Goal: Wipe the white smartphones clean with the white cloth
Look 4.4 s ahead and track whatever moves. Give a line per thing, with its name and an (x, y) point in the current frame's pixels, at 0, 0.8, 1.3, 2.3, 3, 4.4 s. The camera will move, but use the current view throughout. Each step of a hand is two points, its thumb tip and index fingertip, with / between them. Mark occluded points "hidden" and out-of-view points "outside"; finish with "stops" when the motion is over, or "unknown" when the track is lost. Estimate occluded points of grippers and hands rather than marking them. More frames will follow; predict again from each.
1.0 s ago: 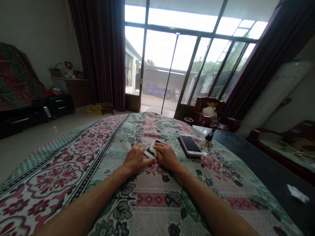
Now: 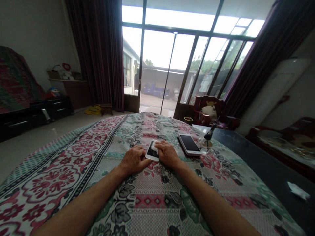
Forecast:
small white cloth: (155, 147) (158, 153) (158, 152) (158, 152) (157, 151) (150, 153)
left hand: (150, 159)/(145, 160) (150, 161)/(150, 149) (149, 161)/(150, 149) (149, 161)/(150, 150) (149, 160)/(150, 149) (147, 158)/(151, 154)
right hand: (159, 149)/(153, 149) (166, 155)/(157, 158) (164, 155)/(155, 155) (162, 154)/(154, 156) (160, 153)/(154, 155) (154, 154)/(149, 155)

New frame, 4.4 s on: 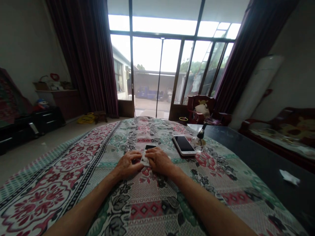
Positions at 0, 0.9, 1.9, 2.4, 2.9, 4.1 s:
small white cloth: (145, 158) hidden (148, 153) (147, 152) (152, 149) (151, 151)
left hand: (142, 163)/(146, 159) (143, 163)/(146, 161) (147, 165)/(149, 169) stops

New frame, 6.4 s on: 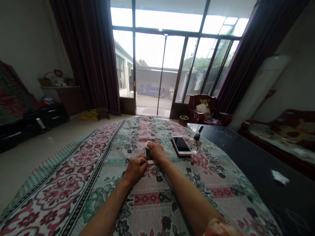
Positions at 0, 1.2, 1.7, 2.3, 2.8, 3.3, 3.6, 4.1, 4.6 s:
small white cloth: (148, 146) (152, 158) (151, 148) (150, 149) (149, 156) (146, 144) (147, 151) (147, 148) (147, 154)
right hand: (151, 149)/(147, 150) (156, 160)/(152, 163) (155, 150)/(151, 152) (153, 151)/(151, 154) (151, 163)/(150, 165) (148, 148)/(146, 149) (148, 157)/(147, 158) (149, 150)/(147, 152) (147, 159)/(147, 161)

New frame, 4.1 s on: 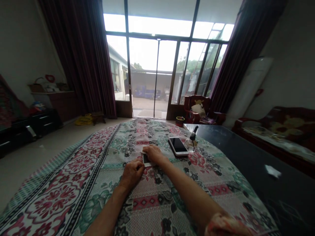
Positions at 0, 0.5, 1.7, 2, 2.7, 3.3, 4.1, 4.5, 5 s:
small white cloth: (144, 150) (144, 157) (148, 161) (148, 162) (146, 163) (146, 163) (154, 159) (148, 160) (150, 158)
left hand: (143, 166)/(145, 170) (143, 165)/(143, 167) (143, 167)/(144, 159) stops
right hand: (147, 153)/(145, 155) (145, 161)/(145, 163) (151, 166)/(148, 169) (151, 168)/(147, 169) (148, 170)/(144, 171) (149, 168)/(145, 169) (158, 161)/(154, 164) (150, 164)/(148, 167) (151, 162)/(150, 164)

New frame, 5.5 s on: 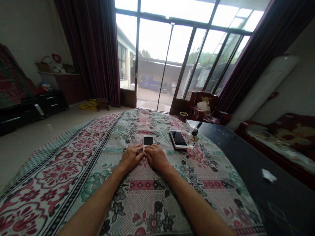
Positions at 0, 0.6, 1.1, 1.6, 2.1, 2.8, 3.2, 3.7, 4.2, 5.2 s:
small white smartphone: (148, 144) (148, 144) (148, 145) (148, 143) (148, 145) (148, 145) (149, 146) (148, 145) (148, 144) (140, 148)
small white cloth: (145, 149) (145, 148) (146, 145) (144, 144) (146, 143) (147, 140) (151, 141) (151, 142) (147, 144) (148, 144)
left hand: (143, 153)/(145, 148) (143, 153)/(145, 148) (143, 153)/(145, 148) (144, 153)/(146, 150) (144, 153)/(146, 149) (144, 153)/(145, 149) (142, 152)/(145, 149) (141, 152)/(145, 148) (144, 153)/(146, 149) (135, 154)/(142, 145)
right hand: (145, 153)/(144, 155) (147, 151)/(145, 153) (146, 149)/(144, 149) (145, 148)/(144, 149) (147, 146)/(146, 147) (148, 143)/(146, 143) (153, 143)/(149, 144) (153, 143)/(149, 146) (150, 147)/(148, 151) (151, 146)/(147, 148)

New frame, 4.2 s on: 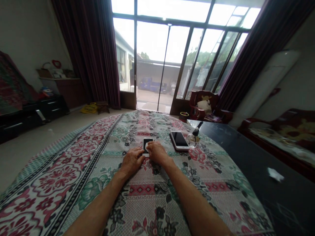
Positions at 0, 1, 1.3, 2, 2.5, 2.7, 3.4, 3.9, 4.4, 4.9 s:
small white smartphone: (148, 146) (140, 151) (140, 150) (142, 152) (138, 146) (138, 146) (136, 146) (137, 146) (139, 147) (140, 146)
small white cloth: (147, 146) (148, 146) (146, 147) (149, 146) (150, 137) (146, 137) (143, 137) (144, 135) (148, 137) (147, 137)
left hand: (144, 156)/(146, 152) (134, 157)/(141, 147) (140, 155)/(141, 148) (141, 159)/(144, 153) (138, 152)/(140, 140) (139, 153)/(140, 142) (137, 151)/(139, 143) (138, 151)/(141, 144) (139, 152)/(143, 146) (140, 153)/(141, 143)
right hand: (150, 150)/(148, 153) (151, 149)/(147, 151) (150, 149)/(146, 149) (152, 148)/(149, 150) (154, 138)/(150, 137) (150, 139)/(146, 138) stops

